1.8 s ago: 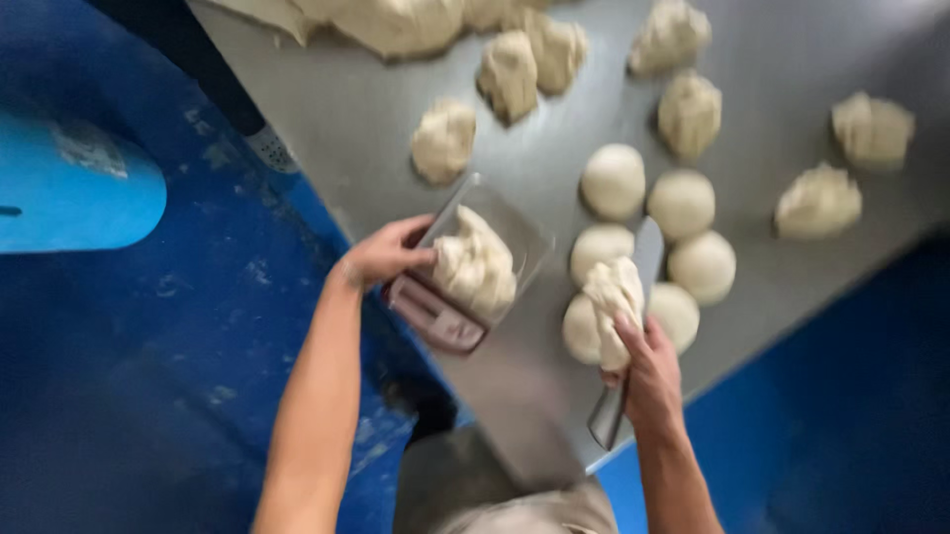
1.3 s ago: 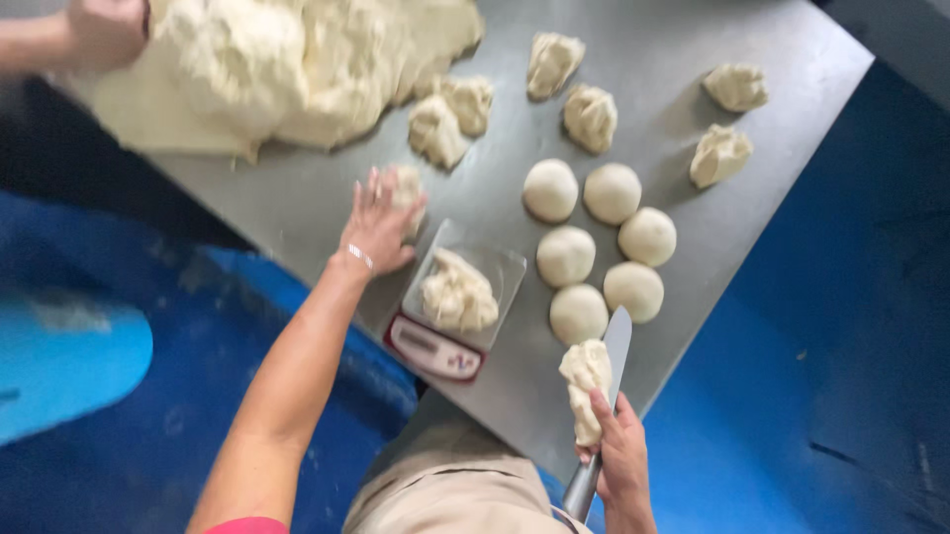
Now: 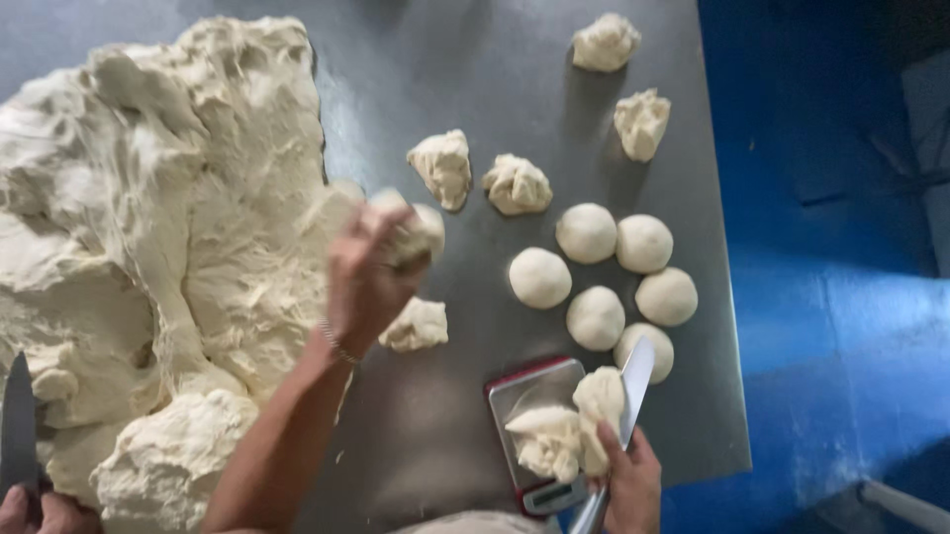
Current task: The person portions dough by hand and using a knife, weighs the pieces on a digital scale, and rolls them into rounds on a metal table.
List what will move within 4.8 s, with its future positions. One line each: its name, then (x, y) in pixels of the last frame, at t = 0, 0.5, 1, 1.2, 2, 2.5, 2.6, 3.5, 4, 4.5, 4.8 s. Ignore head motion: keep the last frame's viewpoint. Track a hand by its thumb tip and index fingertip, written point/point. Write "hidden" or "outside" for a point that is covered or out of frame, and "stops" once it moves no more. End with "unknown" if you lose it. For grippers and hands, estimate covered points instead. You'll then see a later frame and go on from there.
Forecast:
steel kitchen knife: (619, 430) (649, 429) (663, 406) (675, 395) (655, 407) (679, 391) (674, 378) (639, 392) (611, 403) (690, 459) (611, 455)
oblong piece of dough: (600, 412) (615, 411) (628, 391) (636, 394) (619, 405) (643, 413) (638, 401) (601, 406) (571, 410) (458, 435) (382, 424)
rough dough portion: (414, 325) (414, 325) (414, 325) (433, 320) hidden hidden hidden hidden hidden hidden hidden
left hand: (430, 242)/(418, 213) (471, 191)/(471, 149) (297, 101)/(238, 36) (437, 320)/(448, 256) (453, 204)/(455, 140) (149, 156)/(112, 136) (92, 155)/(52, 152) (222, 155)/(198, 133) (579, 487)/(562, 395) (444, 456)/(468, 436) (407, 462)/(380, 433)
right hand: (601, 426)/(599, 416) (629, 421)/(626, 415) (644, 403)/(641, 397) (650, 403)/(646, 400) (632, 415)/(629, 409) (638, 408)/(640, 401) (643, 402)/(644, 396) unknown

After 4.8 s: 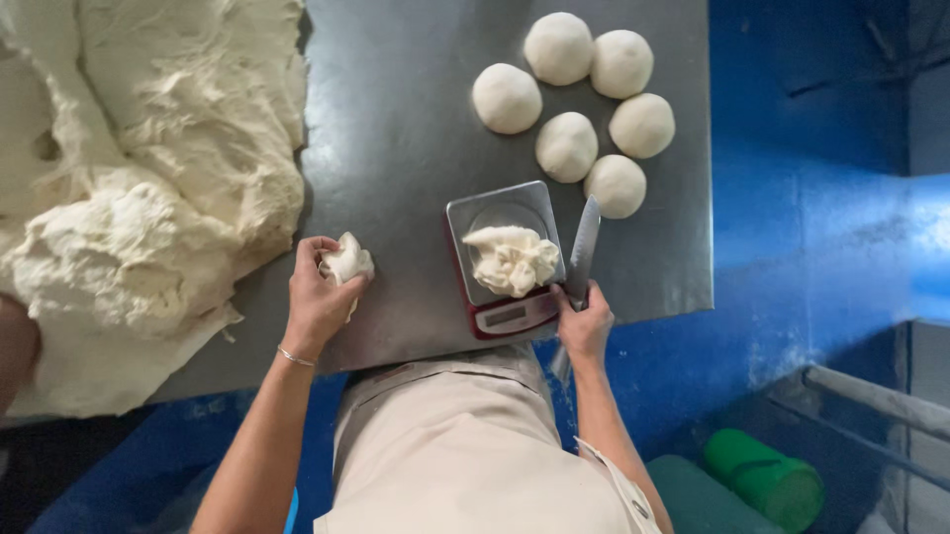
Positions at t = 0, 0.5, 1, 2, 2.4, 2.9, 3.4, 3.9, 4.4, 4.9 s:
red digital kitchen scale: (506, 260) (400, 200) stops
steel kitchen knife: (577, 279) (522, 259) (643, 261) (549, 311) (510, 322) (390, 249) (526, 323) (536, 306) (416, 254) (501, 314)
folded lump of dough: (511, 258) (396, 195) stops
oblong piece of dough: (346, 263) (336, 293) (544, 262) (535, 266) (543, 260) stops
small scrap of dough: hidden hidden hidden hidden hidden (359, 244) (319, 302) (335, 290) (361, 246) (289, 276)
left hand: (368, 277)/(338, 252) (355, 317)/(317, 291) (464, 277)/(408, 258) (468, 307)/(468, 297) (436, 302)/(434, 296) (363, 245)/(357, 243) (319, 302)/(274, 285) (338, 290)/(321, 260) (368, 243)/(358, 241) (292, 274)/(280, 277)
right hand: (555, 284)/(568, 279) (516, 263)/(508, 261) (633, 261)/(619, 261) (546, 322)/(548, 326) (521, 348)/(526, 340) (411, 278)/(421, 271) (533, 352)/(540, 337) (544, 336)/(549, 334) (442, 288)/(443, 275) (521, 348)/(524, 337)

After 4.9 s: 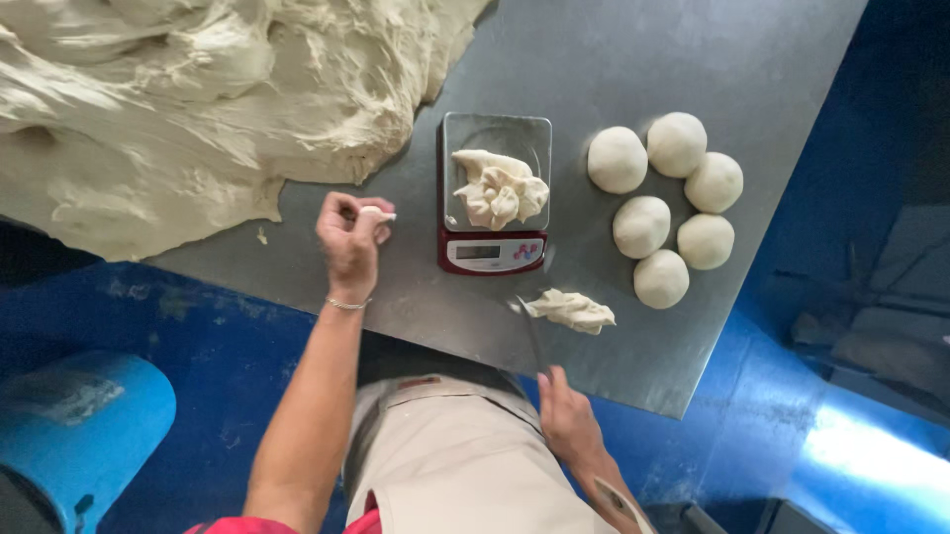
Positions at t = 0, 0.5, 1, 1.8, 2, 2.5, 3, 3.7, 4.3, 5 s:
steel kitchen knife: (534, 344) (550, 361) (559, 366) (591, 282) stops
small scrap of dough: (376, 215) (398, 237) (421, 259) (491, 336) (374, 273) (483, 295) (394, 226) (479, 292) (449, 301) (423, 250)
left hand: (379, 215)/(368, 212) (468, 234)/(464, 225) (432, 264)/(428, 243) (475, 324)/(480, 332) (365, 261)/(383, 265) (489, 295)/(492, 293) (407, 224)/(413, 233) (482, 293)/(486, 285) (453, 307)/(455, 316) (443, 242)/(447, 253)
right hand: (540, 384)/(545, 374) (550, 396)/(553, 396) (557, 398)/(558, 400) (508, 353)/(505, 343) (536, 285)/(525, 279) (506, 309)/(501, 265) (538, 251)/(539, 239) (502, 315)/(504, 265) (494, 351)/(491, 344) (488, 267)/(581, 185)

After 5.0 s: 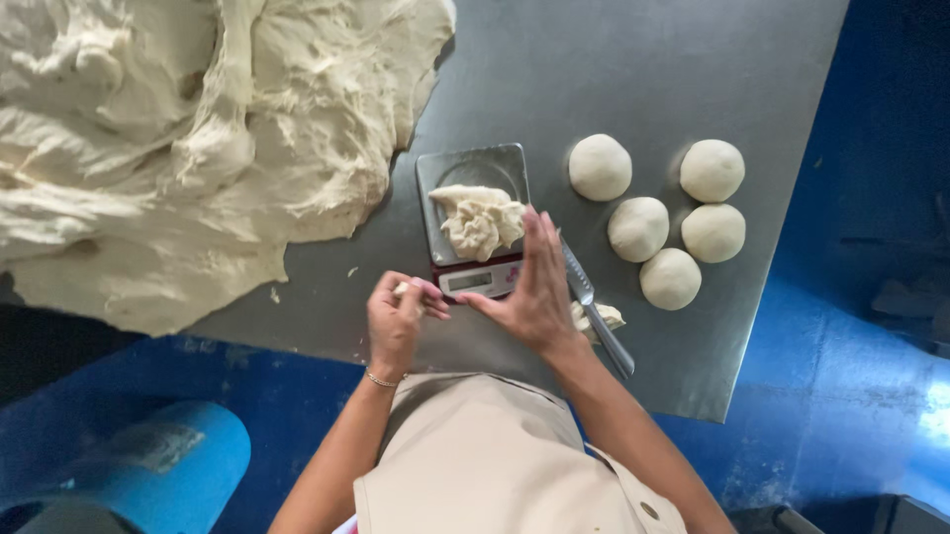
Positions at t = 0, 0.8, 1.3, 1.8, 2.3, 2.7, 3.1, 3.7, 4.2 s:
steel kitchen knife: (589, 304) (589, 304) (589, 304) (589, 304) (589, 304) (622, 291) (719, 275) (576, 278) (640, 274)
folded lump of dough: (479, 220) (679, 36) outside hidden hidden hidden hidden hidden hidden
oblong piece of dough: (598, 319) (598, 319) (598, 319) (598, 319) (586, 327) (595, 328) (515, 285) (414, 281) (488, 213)
left hand: (423, 281)/(429, 290) (479, 207)/(473, 221) (426, 191)/(441, 205) (413, 248)/(423, 278) (526, 337)/(544, 321) (600, 349)/(587, 294) (514, 299)/(501, 282) (403, 276)/(411, 257) (501, 232)/(477, 200)
right hand: (459, 302)/(528, 215) (577, 46)/outside outside (486, 368)/(496, 320) (629, 345)/(584, 338) (630, 351)/(640, 331) (679, 343)/(679, 338) (595, 336)/(589, 329) (621, 338)/(620, 343)

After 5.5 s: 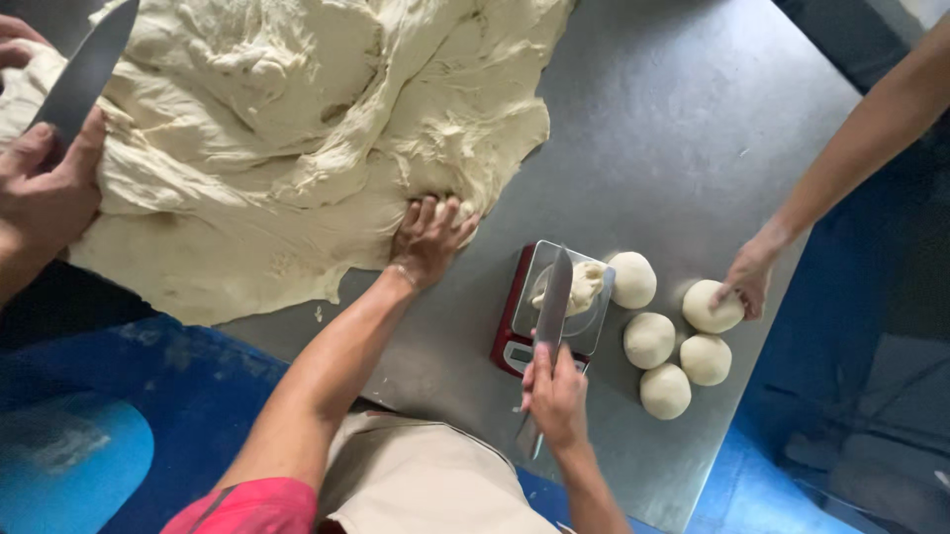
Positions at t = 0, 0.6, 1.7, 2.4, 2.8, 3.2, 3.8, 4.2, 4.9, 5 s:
steel kitchen knife: (546, 338) (418, 235) (387, 239) (416, 319) (301, 263) (333, 291) (388, 337) (537, 400) (677, 521) (674, 512)
long strip of dough: (442, 217) (400, 282) (358, 302) (314, 391) (317, 409) (253, 523) (339, 525) outside (650, 461) (638, 448)
left hand: (455, 229)/(478, 208) (403, 335)/(408, 321) (347, 355)/(336, 310) (259, 481)/(249, 438) outside/(252, 484) outside outside outside (633, 523)/(667, 476) (621, 468)/(647, 436)
right hand: (542, 342)/(530, 339) (436, 276)/(444, 268) (429, 273)/(378, 240) (455, 350)/(409, 316) (359, 279)/(288, 265) (397, 309)/(325, 298) (435, 366)/(381, 340) (537, 434)/(546, 382) (704, 486)/(690, 498) (686, 480)/(678, 490)

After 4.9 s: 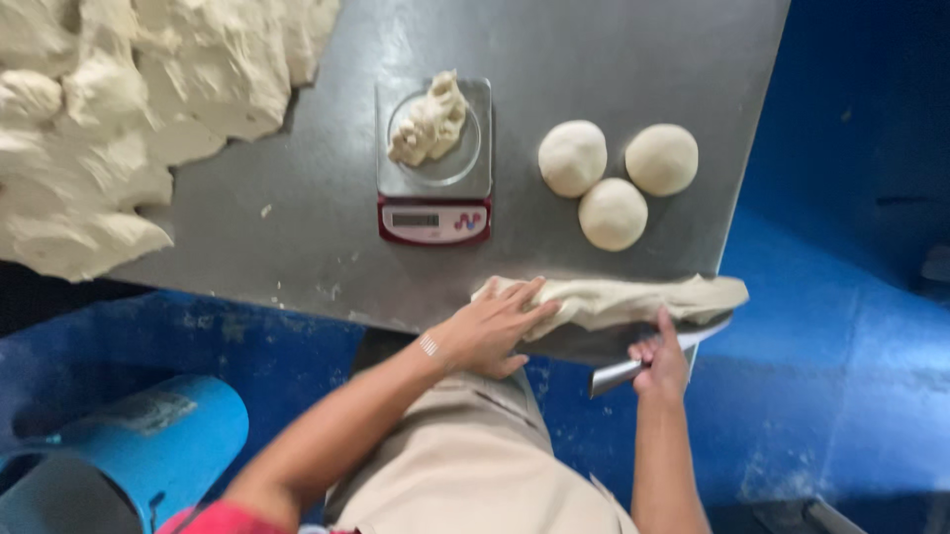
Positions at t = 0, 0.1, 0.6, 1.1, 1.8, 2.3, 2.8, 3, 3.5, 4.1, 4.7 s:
red digital kitchen scale: (435, 160) (435, 160) (374, 152) (335, 148) stops
steel kitchen knife: (653, 357) (648, 348) (663, 323) (644, 312) (443, 291) (510, 357) (634, 323) (604, 317) (476, 299) (376, 316) (373, 322)
oblong piece of dough: (429, 122) (429, 122) (367, 115) (318, 107) stops
long strip of dough: (612, 303) (619, 296) (600, 303) (583, 292) (533, 289) (556, 290) (541, 299) (541, 289) (515, 284) (469, 277) (379, 269)
left hand: (528, 361)/(554, 299) (504, 307)/(521, 262) (435, 213)/(449, 182) (430, 289)/(446, 269) (369, 264)/(379, 245) (404, 248)/(414, 218) (411, 304)/(421, 266) (342, 211)/(289, 170) (348, 213)/(308, 160) (322, 298)/(328, 289) (242, 212)/(230, 173)
right hand: (673, 310)/(665, 328) (651, 309)/(649, 324) (654, 285)/(653, 300) (648, 286)/(652, 295) (436, 321)/(451, 320) (501, 340)/(504, 351) (618, 290)/(641, 303) (587, 286)/(618, 297) (468, 308)/(476, 307) (369, 350)/(381, 350) (366, 355)/(382, 353)

